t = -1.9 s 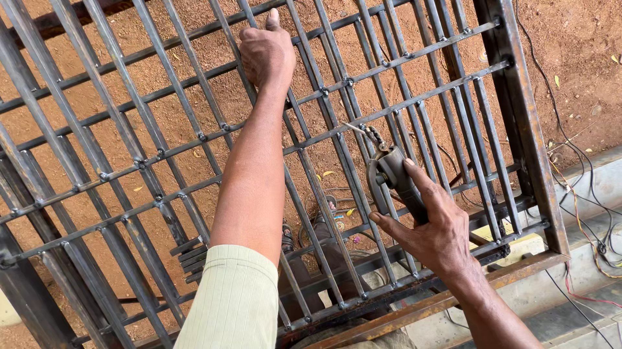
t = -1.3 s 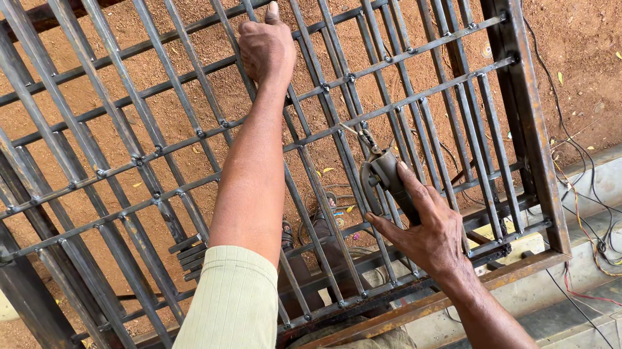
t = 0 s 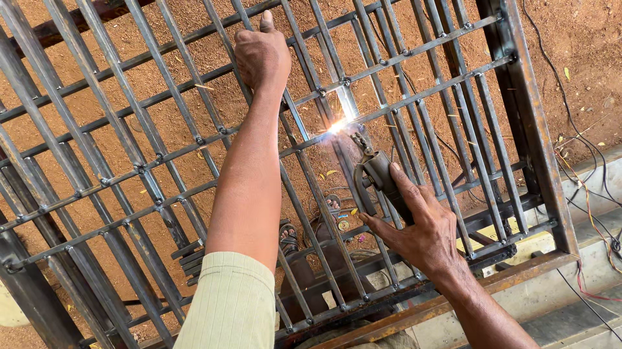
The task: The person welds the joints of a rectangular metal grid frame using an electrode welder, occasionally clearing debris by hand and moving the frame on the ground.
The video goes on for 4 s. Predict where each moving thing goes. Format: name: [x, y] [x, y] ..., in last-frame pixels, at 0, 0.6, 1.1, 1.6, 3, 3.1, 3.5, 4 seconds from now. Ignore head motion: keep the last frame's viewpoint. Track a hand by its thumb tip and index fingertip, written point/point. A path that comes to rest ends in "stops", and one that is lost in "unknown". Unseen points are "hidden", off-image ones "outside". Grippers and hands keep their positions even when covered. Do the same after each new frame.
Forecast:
welding electrode holder: [383, 184] [405, 180] [409, 178] [404, 180] [460, 194] [464, 194] [462, 198] [459, 203]
thin flat metal rod: hidden hidden hidden hidden [283, 108] [266, 113] [272, 119] [299, 118]
left hand: [265, 13]/[266, 42] [266, 20]/[263, 44] [263, 15]/[261, 40] [261, 15]/[263, 42] [259, 23]/[244, 37] [275, 48]/[240, 65] [272, 136]/[249, 139] [307, 133]/[286, 122]
right hand: [367, 222]/[394, 165] [382, 210]/[420, 159] [384, 212]/[422, 159] [381, 215]/[417, 162] [428, 216]/[475, 173] [431, 218]/[479, 175] [431, 220]/[477, 178] [429, 225]/[475, 182]

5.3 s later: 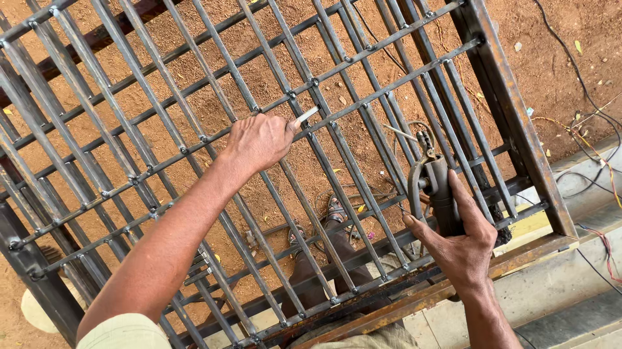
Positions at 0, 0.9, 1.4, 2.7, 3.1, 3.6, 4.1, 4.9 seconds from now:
welding electrode holder: [437, 194] [336, 267] [335, 272] [341, 284] [344, 283] [344, 281] [343, 279] [357, 274]
thin flat metal rod: [294, 122] [327, 288] [327, 262] [363, 93] [356, 97] [357, 100] [359, 101] [338, 286]
left hand: [290, 126]/[275, 144] [326, 299]/[346, 305] [341, 287]/[340, 263] [349, 290]/[349, 280] [350, 289]/[350, 280] [349, 287]/[349, 279] [348, 284]/[349, 277] [344, 288]/[362, 293]
right hand: [410, 220]/[450, 173] [351, 289]/[348, 253] [351, 274]/[347, 261] [371, 94]/[365, 96] [370, 95]/[363, 97] [373, 99]/[366, 100] [381, 111]/[374, 111] [367, 262]/[343, 244]

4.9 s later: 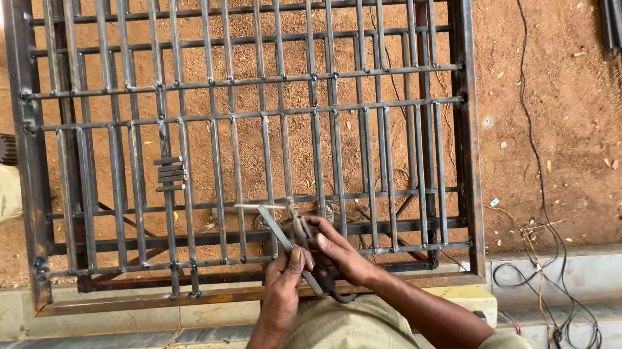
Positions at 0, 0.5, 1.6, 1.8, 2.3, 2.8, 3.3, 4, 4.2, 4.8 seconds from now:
welding electrode holder: [309, 247] [318, 244] [362, 150] [363, 149] [364, 149] [364, 150] [364, 150] [371, 149] [374, 149] [438, 169]
thin flat metal rod: [289, 248] [274, 246] [258, 221] [265, 214] [270, 209] [269, 208] [270, 208] [272, 207] [272, 207] [280, 190]
left hand: [292, 250]/[306, 264] [286, 251]/[301, 266] [272, 230]/[268, 235] [276, 225]/[270, 228] [277, 223]/[272, 226] [277, 223]/[271, 228] [279, 223]/[272, 228] [278, 223]/[272, 228] [279, 225]/[273, 229] [284, 204]/[278, 200]
right hand: [322, 239]/[306, 222] [320, 284]/[327, 227] [346, 173]/[377, 133] [346, 172]/[376, 132] [348, 175]/[378, 134] [347, 174]/[377, 134] [347, 174]/[375, 134] [352, 171]/[385, 133] [354, 172]/[387, 133] [455, 160]/[436, 161]

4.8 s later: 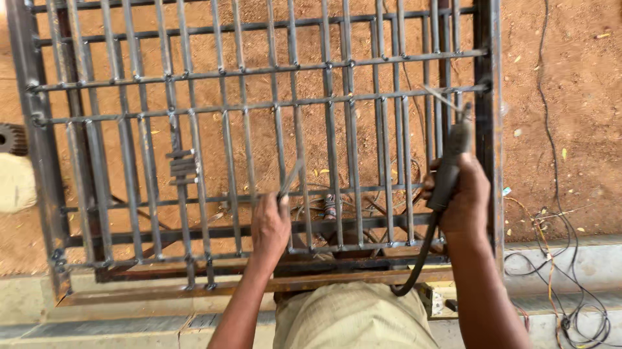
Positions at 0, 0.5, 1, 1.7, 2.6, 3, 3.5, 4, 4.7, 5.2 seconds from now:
welding electrode holder: [450, 165] [507, 219] [476, 305] outside [382, 249] [391, 245] [385, 245] [385, 247] [325, 218] [236, 136]
short square steel bar piece: [180, 154] [180, 154] [180, 154] [209, 133] [202, 91] [221, 93] [217, 94] [224, 92] [218, 92] [218, 92]
left hand: [288, 197]/[281, 193] [289, 180]/[289, 172] [215, 185]/[214, 170] [210, 133]/[213, 126] [215, 92]/[219, 90] [228, 104]/[228, 97] [228, 110]/[227, 96] [235, 107]/[231, 93] [232, 110]/[233, 105] [233, 110]/[233, 104]
right hand: [468, 156]/[447, 157] [542, 221]/[506, 210] [485, 305]/[485, 294] outside [362, 256]/[398, 236] [368, 255]/[407, 235] [363, 254]/[405, 235] [362, 259]/[402, 237] [300, 240]/[347, 195] [202, 173]/[259, 109]

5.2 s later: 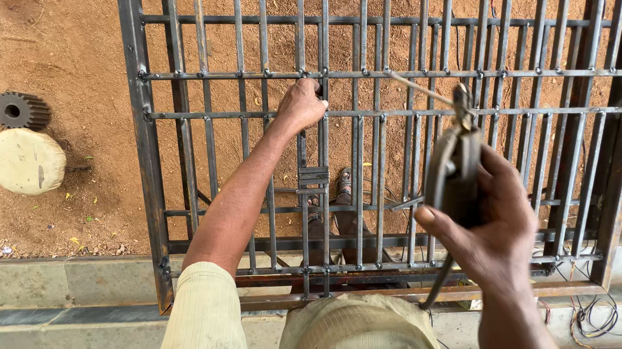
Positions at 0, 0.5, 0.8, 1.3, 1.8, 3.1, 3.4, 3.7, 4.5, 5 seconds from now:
welding electrode holder: [455, 174] [391, 131] [372, 131] [366, 132] [363, 134] [358, 135] [356, 135] [357, 136] [414, 147] [474, 172]
right hand: [418, 211]/[472, 145] [359, 157]/[407, 110] [343, 154]/[389, 105] [341, 157]/[383, 110] [338, 158]/[378, 111] [337, 161]/[371, 114] [336, 161]/[370, 114] [335, 160]/[372, 114] [385, 158]/[429, 123] [445, 180]/[489, 156]

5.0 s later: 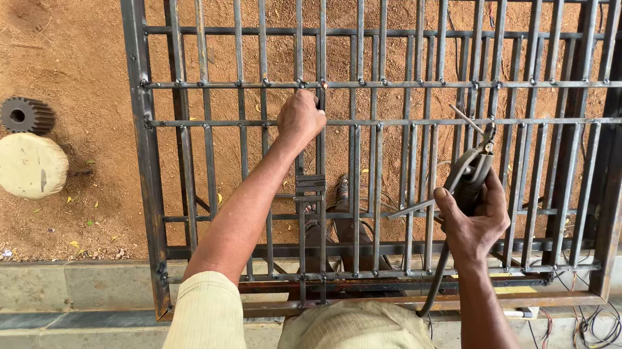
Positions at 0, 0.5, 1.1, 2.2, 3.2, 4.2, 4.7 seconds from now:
welding electrode holder: [470, 181] [475, 188] [462, 182] [428, 264] [355, 185] [343, 174] [342, 173]
short square steel bar piece: [322, 101] [323, 100] [316, 95] [310, 130] [310, 130] [310, 130] hidden
left hand: [313, 116]/[314, 113] [311, 109]/[311, 106] [313, 103]/[309, 102] [286, 131]/[291, 116] [211, 193]/[201, 180] [209, 200]/[196, 186] [207, 198]/[196, 186]
right hand: [442, 190]/[486, 165] [448, 196]/[490, 172] [437, 196]/[476, 169] [409, 273]/[439, 248] [327, 207]/[377, 174] [321, 194]/[359, 162] [321, 193]/[361, 161]

